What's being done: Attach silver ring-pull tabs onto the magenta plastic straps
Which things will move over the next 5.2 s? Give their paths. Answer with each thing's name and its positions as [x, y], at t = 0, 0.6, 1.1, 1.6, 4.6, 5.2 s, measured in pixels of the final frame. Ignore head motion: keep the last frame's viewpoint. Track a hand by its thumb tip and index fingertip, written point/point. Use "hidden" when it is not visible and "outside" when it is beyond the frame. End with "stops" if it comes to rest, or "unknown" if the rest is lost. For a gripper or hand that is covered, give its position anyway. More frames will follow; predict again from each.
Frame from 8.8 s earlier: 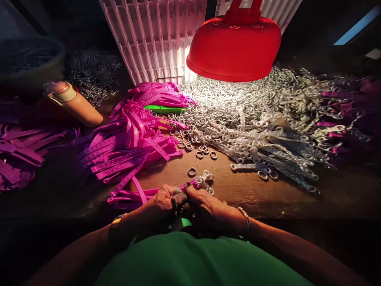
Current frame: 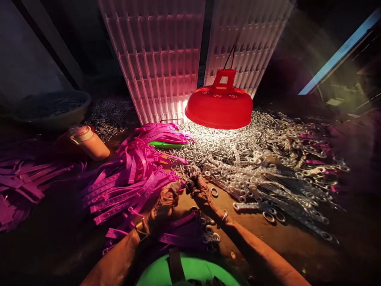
magenta plastic strap: hidden hidden [156, 226] [138, 230] hidden hidden
magenta plastic strap: hidden hidden hidden hidden [139, 253] [144, 231]
silver ring-pull tab: hidden [190, 189] [189, 205] [196, 230] hidden hidden

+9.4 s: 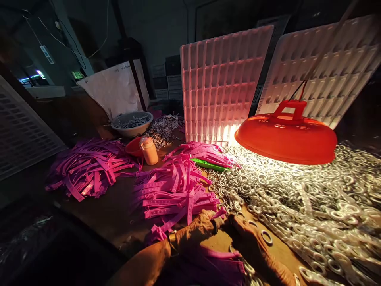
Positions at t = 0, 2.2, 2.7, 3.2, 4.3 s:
magenta plastic strap: hidden hidden hidden [188, 210] [176, 254]
silver ring-pull tab: hidden [240, 224] [238, 224] [236, 231] [236, 271]
right hand: [237, 232]/[227, 231] [243, 233]/[237, 216] [239, 229]/[230, 217] [237, 239]/[232, 227] outside

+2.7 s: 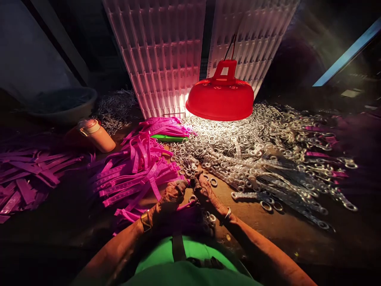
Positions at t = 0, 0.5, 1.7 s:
magenta plastic strap: hidden [143, 185] [138, 226]
silver ring-pull tab: [193, 181] [188, 187] [190, 215]
right hand: [193, 185]/[187, 178] [189, 193]/[185, 185] [193, 233]/[193, 237]

